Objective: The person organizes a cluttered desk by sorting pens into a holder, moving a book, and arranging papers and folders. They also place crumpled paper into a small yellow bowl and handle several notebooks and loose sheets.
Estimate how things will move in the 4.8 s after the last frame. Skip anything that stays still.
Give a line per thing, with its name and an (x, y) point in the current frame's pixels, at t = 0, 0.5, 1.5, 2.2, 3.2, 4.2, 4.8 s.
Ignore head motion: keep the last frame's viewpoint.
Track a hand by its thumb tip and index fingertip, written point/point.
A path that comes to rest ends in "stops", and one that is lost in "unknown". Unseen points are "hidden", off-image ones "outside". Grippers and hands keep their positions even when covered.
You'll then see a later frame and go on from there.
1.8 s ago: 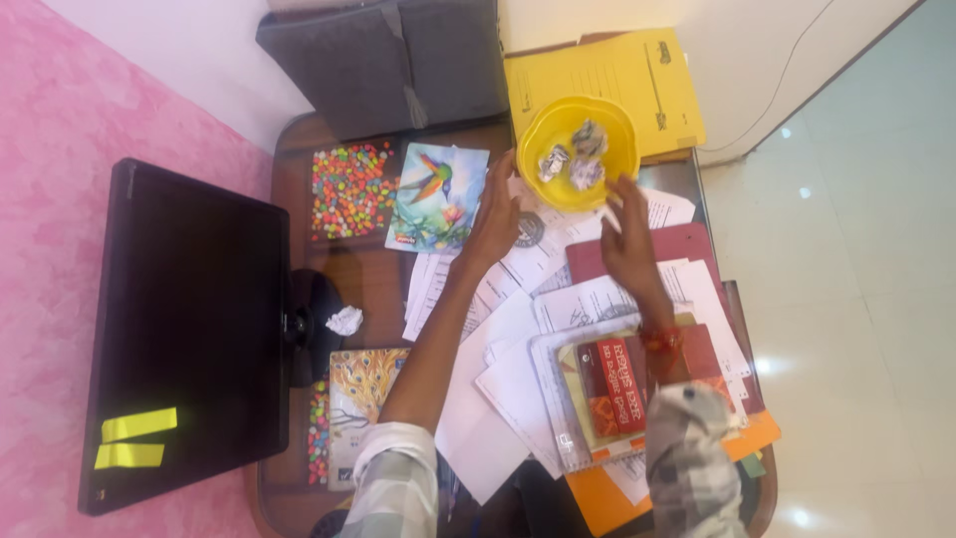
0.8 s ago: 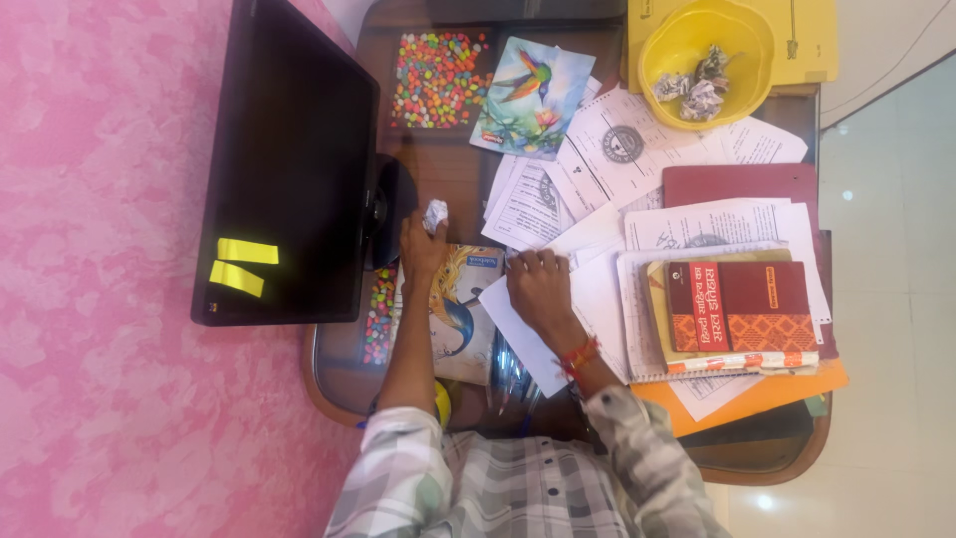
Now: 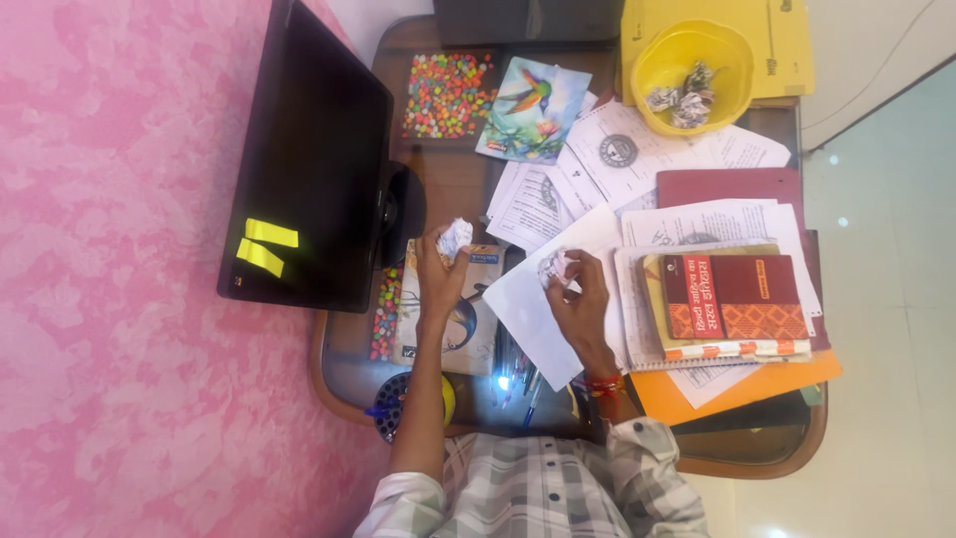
crumpled white paper ball: (454, 238) (537, 192) (674, 57) hidden hidden hidden hidden
crumpled printed paper ball: (557, 269) (691, 229) (714, 57) hidden hidden hidden hidden
blue-capped clear pen: hidden hidden hidden hidden (501, 375) (363, 498) (381, 477)
blue-capped clear pen: hidden hidden hidden hidden (529, 385) (468, 420) (465, 415)
left hand: (464, 248)/(447, 225) (530, 198)/(527, 177) (592, 153)/(599, 111) (483, 353)/(472, 331) (506, 408)/(494, 394) (354, 525)/(349, 516) (368, 512)/(368, 506)
right hand: (549, 280)/(560, 262) (670, 228)/(695, 212) (678, 192)/(696, 171) (530, 361)/(530, 329) (521, 399)/(543, 402) (477, 424)/(482, 412) (470, 417)/(468, 391)

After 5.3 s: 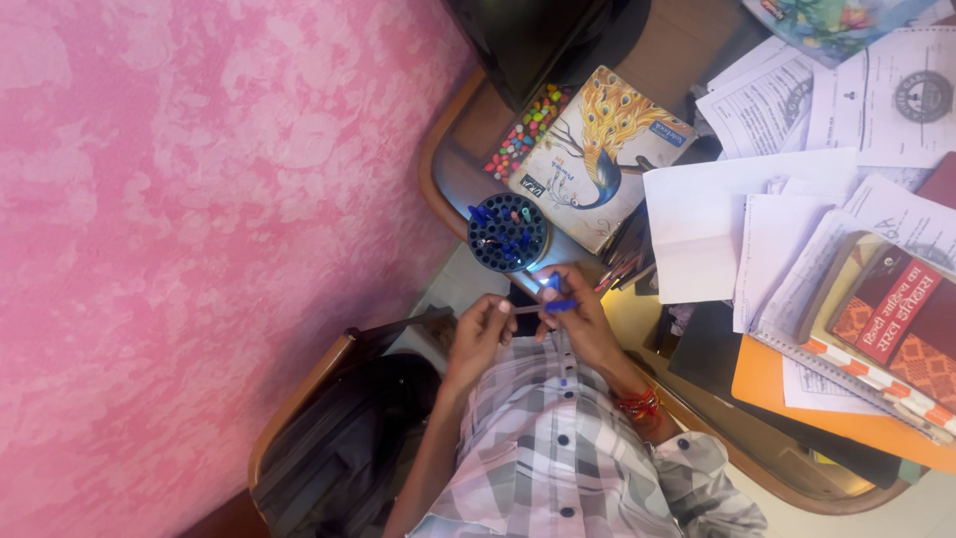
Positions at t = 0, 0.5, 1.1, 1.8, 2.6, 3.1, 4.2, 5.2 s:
blue-capped clear pen: (538, 308) (520, 297) (453, 268) (465, 246) hidden hidden hidden hidden
blue-capped clear pen: (551, 285) (535, 302) (542, 279) (598, 266) (547, 219) (544, 218) (531, 218) hidden
left hand: (503, 302)/(512, 311) (510, 316)/(509, 278) (458, 269)/(445, 251) (464, 247)/(455, 224) (463, 264)/(443, 236) (456, 268)/(437, 241) (452, 268)/(433, 240) (600, 272)/(611, 253)
right hand: (542, 296)/(534, 277) (521, 309)/(521, 293) (544, 288)/(543, 280) (596, 271)/(589, 271) (553, 219)/(564, 203) (551, 220)/(560, 208) (532, 225)/(542, 212) (618, 278)/(636, 249)

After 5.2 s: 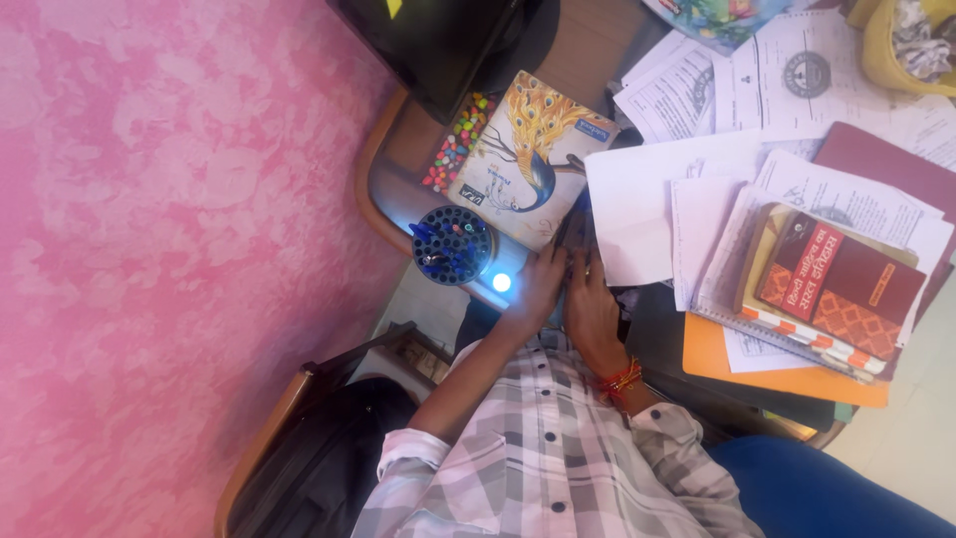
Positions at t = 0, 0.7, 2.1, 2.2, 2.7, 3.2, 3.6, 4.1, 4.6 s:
blue-capped white-barrel pen: hidden (543, 272) (440, 240) (456, 241) (342, 240) (408, 208) (437, 198) (457, 216) hidden
blue-capped clear pen: hidden (549, 270) (448, 230) (462, 232) (469, 204) (473, 215) (478, 222) (473, 227) hidden
left hand: (556, 276)/(563, 256) (527, 290)/(527, 280) (443, 274)/(444, 261) (451, 267)/(451, 252) (363, 251)/(369, 240) (428, 218)/(424, 208) (452, 216)/(446, 205) (461, 223)/(456, 210) (459, 222)/(468, 195)
right hand: (571, 282)/(583, 251) (572, 272)/(592, 247) (477, 245)/(484, 203) (465, 237)/(467, 197) (467, 203)/(474, 159) (471, 219)/(470, 201) (479, 228)/(475, 211) (479, 231)/(472, 216) (475, 234)/(463, 216)

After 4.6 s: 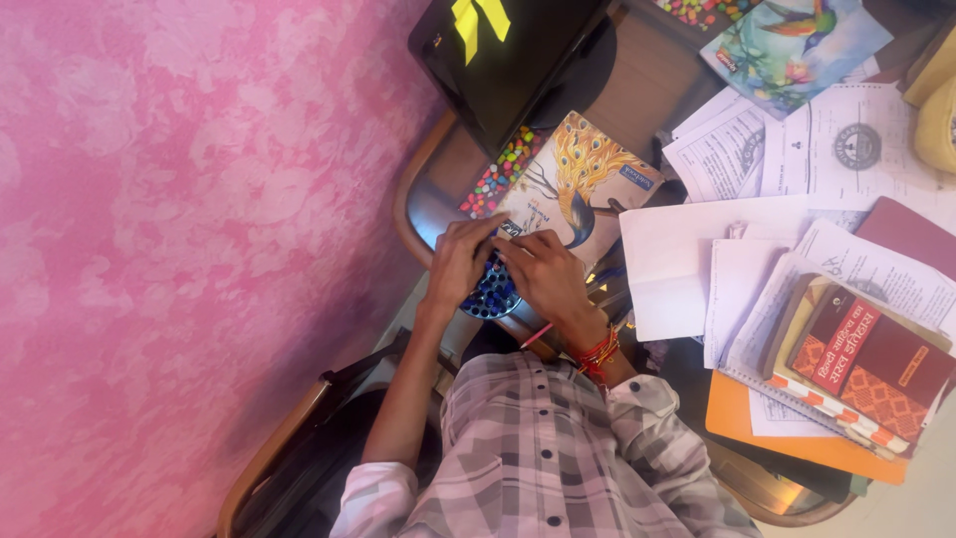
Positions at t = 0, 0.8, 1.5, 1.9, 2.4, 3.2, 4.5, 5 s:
pink pencil: (536, 336) (536, 336) (519, 345) (512, 348) hidden hidden hidden hidden
blue-capped clear pen: hidden hidden hidden hidden (571, 306) (565, 271) (557, 243) hidden
left hand: (489, 244)/(501, 219) (488, 244)/(494, 229) (566, 325)/(570, 303) (556, 330)/(558, 304) (560, 334)/(556, 316) (543, 303)/(542, 279) (532, 325)/(540, 319) (606, 312)/(594, 303)
right hand: (506, 258)/(496, 240) (513, 251)/(510, 228) (576, 260)/(595, 222) (588, 243)/(606, 199) (594, 252)/(613, 211) (566, 273)/(570, 243) (561, 250)/(552, 229) (639, 255)/(631, 236)

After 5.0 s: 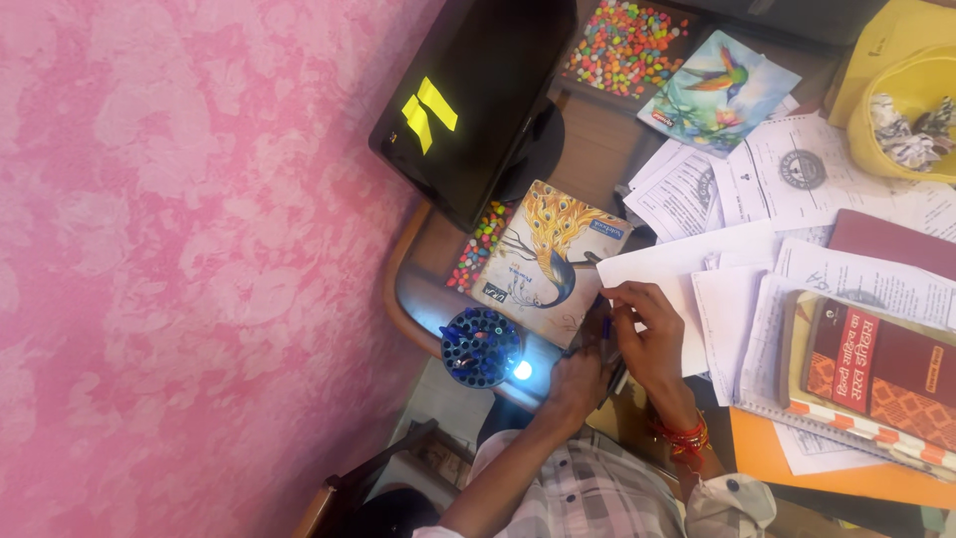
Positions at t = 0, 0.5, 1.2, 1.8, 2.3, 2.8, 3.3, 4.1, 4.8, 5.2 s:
round perforated pen holder: (481, 347) (481, 347) (481, 347) (481, 347) (481, 347) (481, 347) (481, 347) (481, 347) (480, 344) (504, 361)
blue-capped clear pen: (605, 332) (587, 331) (486, 317) (465, 324) hidden hidden hidden hidden hidden hidden
blue-capped clear pen: hidden hidden hidden hidden hidden (595, 321) (595, 321) (607, 325) (565, 304) (608, 329)
white pen: hidden hidden hidden hidden hidden hidden (617, 351) (604, 345) (436, 305) (468, 309)
black pen: hidden hidden hidden hidden hidden hidden hidden (576, 369) (425, 333) (446, 334)
creased blank white sheet: (669, 299) (669, 310) (669, 310) (669, 310) (669, 310) (694, 309) (685, 302) (671, 294) stops
left hand: (608, 366)/(595, 359) (587, 362)/(580, 359) (436, 356)/(428, 340) (431, 352)/(424, 336) (483, 367)/(486, 355) (625, 393)/(614, 356) (600, 369)/(596, 356) (591, 369)/(597, 350) (436, 326)/(446, 316) (457, 329)/(469, 321)
right hand: (621, 307)/(608, 290) (602, 318)/(603, 295) (494, 318)/(491, 298) (475, 337)/(464, 317) (565, 350)/(559, 339) (652, 369)/(655, 332) (663, 372)/(665, 331) (619, 337)/(612, 317) (587, 312)/(594, 301) (626, 345)/(634, 335)

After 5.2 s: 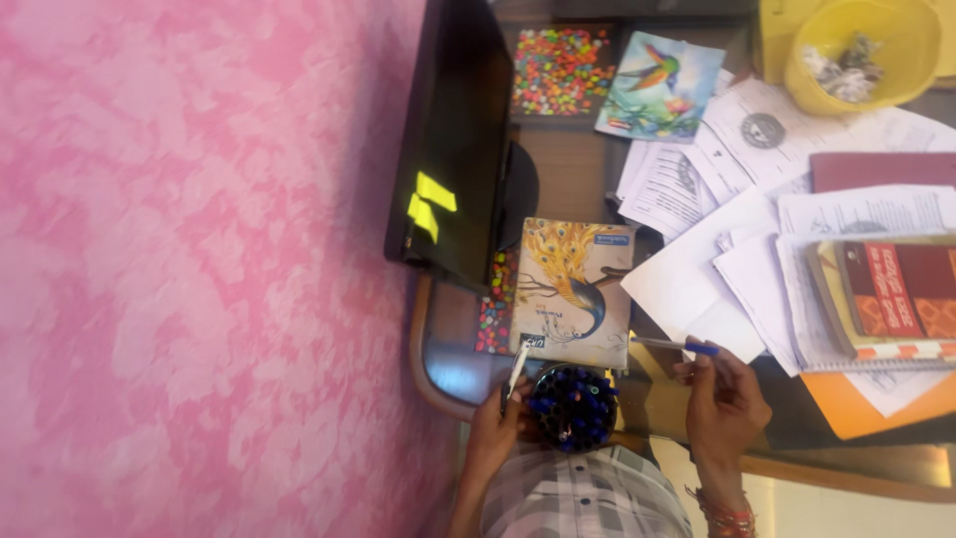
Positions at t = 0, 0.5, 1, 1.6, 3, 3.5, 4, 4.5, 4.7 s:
blue-capped clear pen: (675, 345) (624, 377) (621, 377) (624, 371) hidden hidden hidden hidden hidden
white pen: (517, 368) (511, 343) (515, 349) (525, 368) (559, 374) hidden hidden hidden hidden
black pen: (505, 400) (494, 375) (498, 374) (513, 385) hidden (550, 375) (567, 402) (567, 395) (574, 401)
left hand: (515, 392)/(522, 378) (513, 364)/(525, 366) (514, 367)/(529, 358) (530, 375)/(540, 370) (553, 386)/(566, 359) (552, 361)/(558, 335) (579, 405)/(580, 381) (577, 398)/(580, 381) (583, 406)/(584, 388)
right hand: (700, 355)/(703, 343) (650, 383)/(648, 363) (641, 380)/(638, 363) (648, 373)/(646, 356) (605, 390)/(599, 369) (673, 391)/(668, 368) (665, 396)/(660, 374) (650, 402)/(643, 383) (645, 403)/(640, 380)

